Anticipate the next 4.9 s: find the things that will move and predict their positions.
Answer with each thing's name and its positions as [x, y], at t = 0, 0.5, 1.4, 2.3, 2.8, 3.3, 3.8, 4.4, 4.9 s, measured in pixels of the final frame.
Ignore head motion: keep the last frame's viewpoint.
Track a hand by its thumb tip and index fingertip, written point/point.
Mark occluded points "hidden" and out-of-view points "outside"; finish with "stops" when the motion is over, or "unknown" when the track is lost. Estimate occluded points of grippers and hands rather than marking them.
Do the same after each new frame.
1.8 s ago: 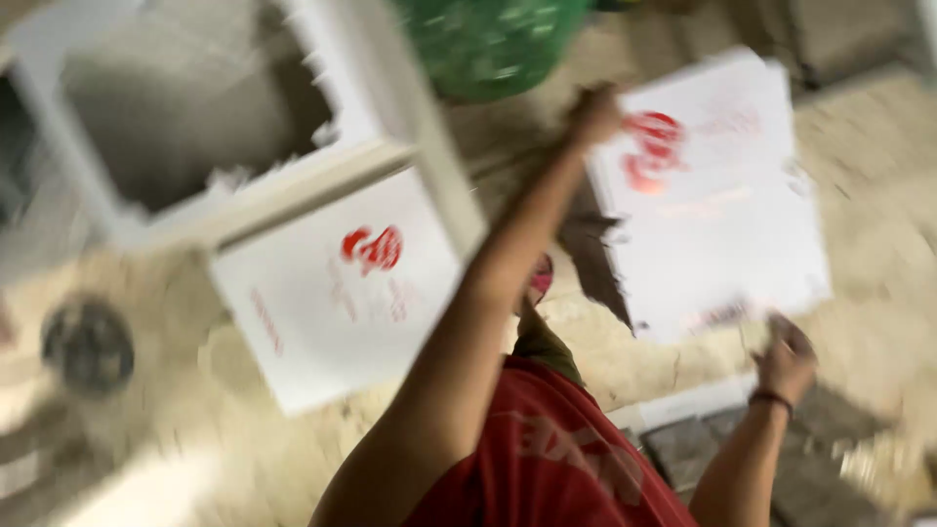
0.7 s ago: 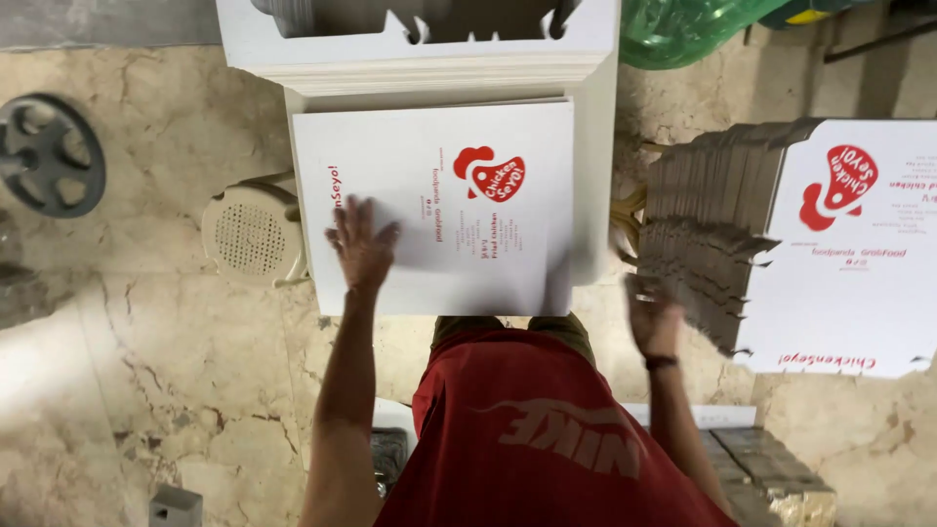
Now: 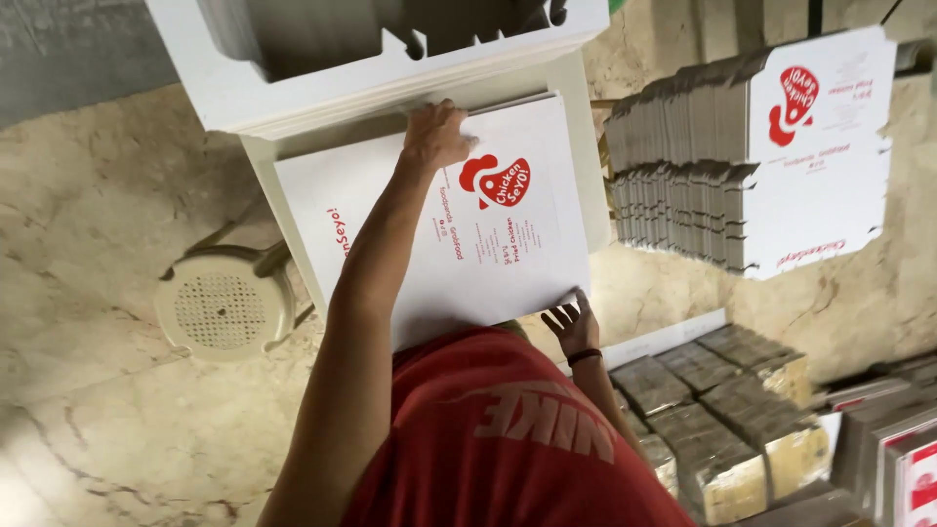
white die-cut chicken box blank: [439, 227] [439, 219] [441, 214] [457, 214] [458, 218] [456, 218] [448, 219] [446, 223] [453, 227]
left hand: [475, 139]/[464, 123] [483, 138]/[466, 122] [329, 228]/[289, 224] [311, 192]/[300, 163] [326, 169]/[316, 150] [320, 176]/[312, 149] [356, 167]/[348, 151] [513, 115]/[532, 99] [361, 269]/[333, 253]
right hand: [579, 288]/[574, 293] [581, 270]/[572, 287] [553, 178]/[564, 173] [583, 267]/[602, 260] [566, 278]/[593, 264] [562, 275]/[589, 267] [565, 278]/[590, 267] [579, 277]/[603, 266] [569, 295]/[563, 291]

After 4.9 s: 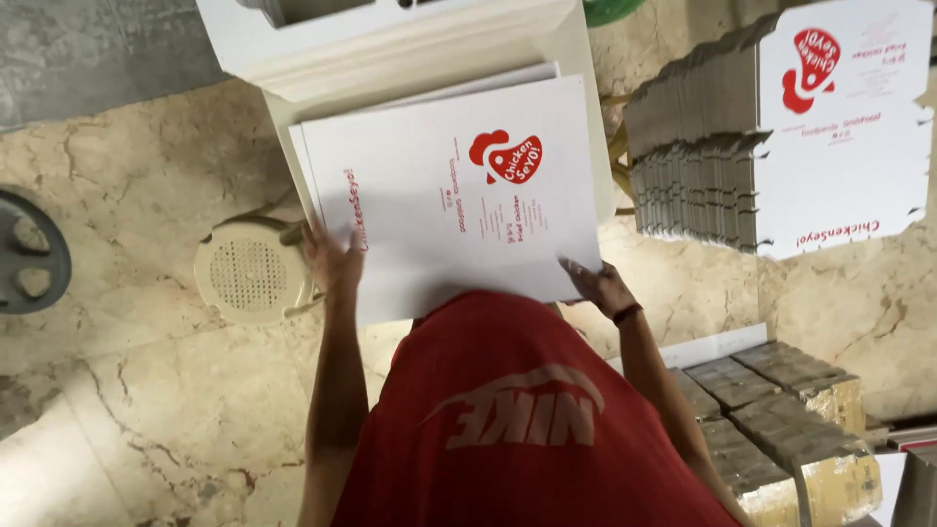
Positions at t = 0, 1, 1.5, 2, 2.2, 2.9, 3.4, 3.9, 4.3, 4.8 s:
white die-cut chicken box blank: [454, 198] [454, 217] [455, 214] [457, 219] [455, 206] [451, 216] stops
left hand: [362, 228]/[338, 213] [521, 233]/[516, 174] [515, 223]/[532, 163] [492, 221]/[497, 161] [485, 220]/[495, 161] [490, 233]/[492, 162] [459, 290]/[482, 234] [454, 270]/[488, 228] [452, 272]/[489, 231] [446, 275]/[485, 233]
right hand: [564, 269]/[561, 268] [556, 267]/[561, 283] [543, 135]/[554, 148] [529, 123]/[535, 141] [507, 123]/[518, 143] [620, 275]/[597, 264] [531, 299]/[526, 299] [497, 305]/[499, 294] [510, 293]/[507, 288] [475, 289]/[475, 306]

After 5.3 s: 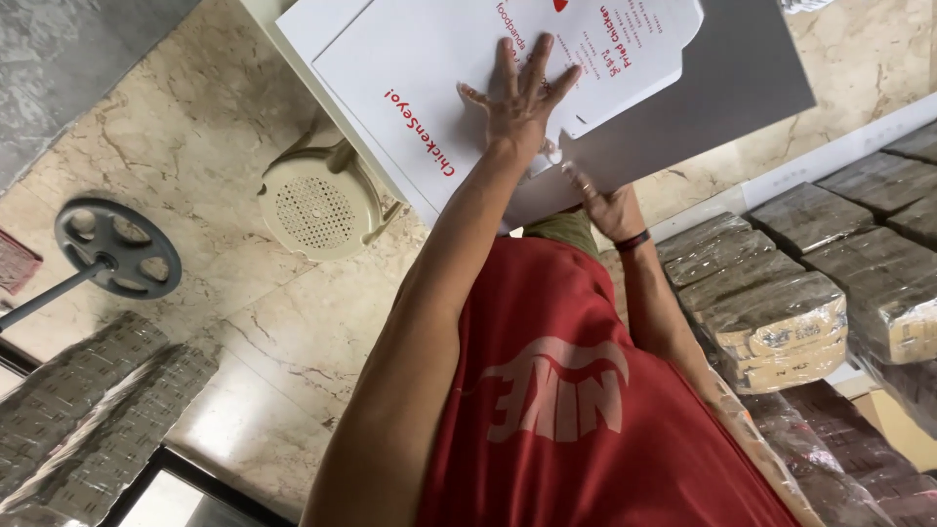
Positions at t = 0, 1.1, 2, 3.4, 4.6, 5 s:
white die-cut chicken box blank: [520, 66] [525, 71] [514, 140] [505, 89] [523, 89] [511, 67]
left hand: [521, 131]/[576, 63] [477, 150]/[524, 116] [468, 232]/[442, 223] [423, 206]/[386, 183] [642, 70]/[638, 0] [678, 86]/outside
right hand: [576, 173]/[568, 166] [552, 178]/[542, 177] [613, 162]/[622, 138] outside outside/[692, 10] [676, 32]/[675, 34]

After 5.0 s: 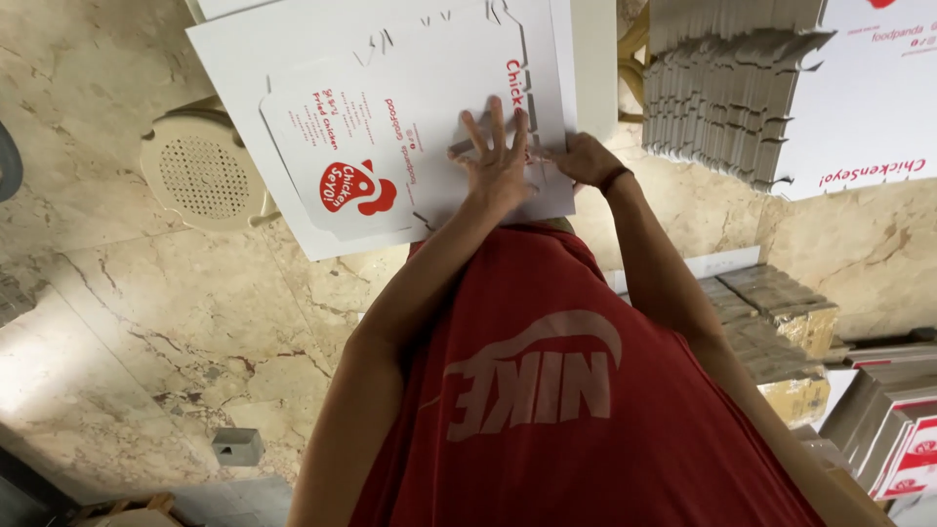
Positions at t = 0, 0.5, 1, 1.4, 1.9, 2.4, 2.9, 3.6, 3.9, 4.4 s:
left hand: [534, 196]/[524, 118] [519, 186]/[525, 113] [531, 201]/[525, 119] [506, 197]/[519, 127] [495, 189]/[517, 117] [487, 190]/[522, 126] [458, 198]/[498, 141] [421, 187]/[462, 142] [409, 198]/[433, 138] [400, 190]/[374, 134]
right hand: [540, 155]/[545, 153] [543, 169]/[560, 192] [543, 200]/[551, 228] [524, 197]/[527, 209] [519, 196]/[531, 225] [518, 208]/[515, 216] [495, 203]/[489, 218] [488, 213]/[480, 228] [445, 218]/[438, 244] [431, 241]/[436, 258]

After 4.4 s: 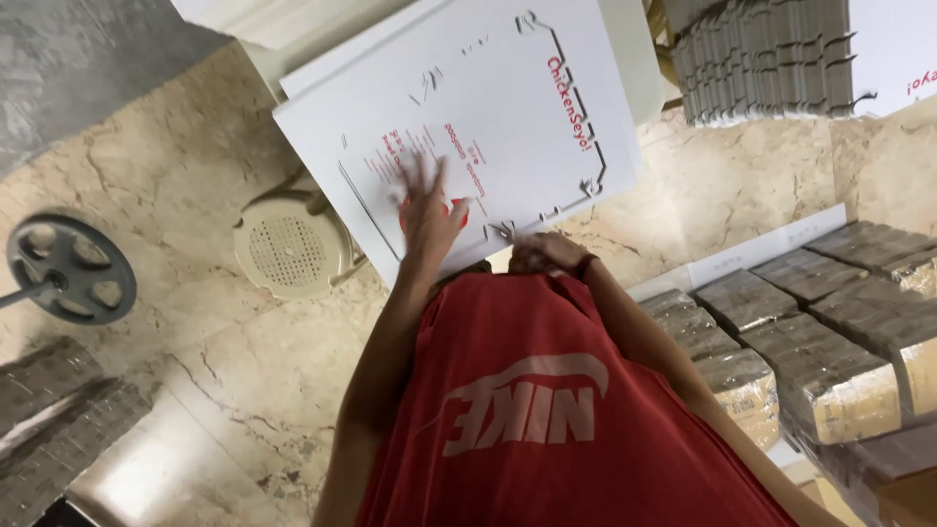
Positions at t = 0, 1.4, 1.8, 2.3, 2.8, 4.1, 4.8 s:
white die-cut chicken box blank: [468, 146] [467, 141] [484, 139] [484, 139] [484, 139] [462, 155] outside
white cardboard offcut frame: hidden [496, 157] [468, 45] outside outside outside outside
left hand: [471, 204]/[440, 158] [385, 261]/[343, 256] [335, 205]/[280, 204] outside outside [362, 217]/[358, 205] outside
right hand: [512, 242]/[516, 262] [597, 111]/[619, 67] [653, 24]/outside outside outside [549, 131]/[557, 119] outside

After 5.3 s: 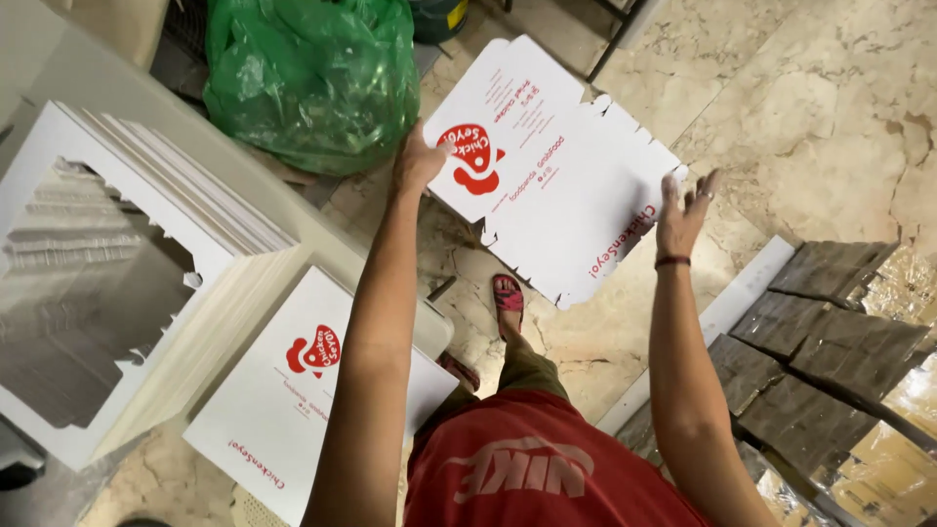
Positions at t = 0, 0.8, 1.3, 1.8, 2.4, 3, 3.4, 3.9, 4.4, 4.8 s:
white printed cardboard sheet with red logo: [315, 403] [315, 403] [324, 400] [316, 405] [318, 406] [310, 404] [298, 413] [305, 422] [316, 428] [307, 431]
left hand: [454, 146]/[421, 124] [304, 409]/[267, 413] [241, 416]/[212, 406] [227, 421]/[199, 419] [227, 418]/[202, 414] [257, 369]/[250, 359] [280, 331]/[281, 317] [252, 499]/[223, 500] [337, 458]/[300, 449] [387, 388]/[336, 357]
right hand: [664, 175]/[714, 170] [486, 340]/[490, 322] [448, 385]/[461, 368] [442, 389]/[457, 372] [439, 386]/[457, 373] [432, 393]/[451, 376] [409, 399]/[435, 374] [407, 419]/[429, 408] [410, 418]/[439, 406] [398, 430]/[415, 430]

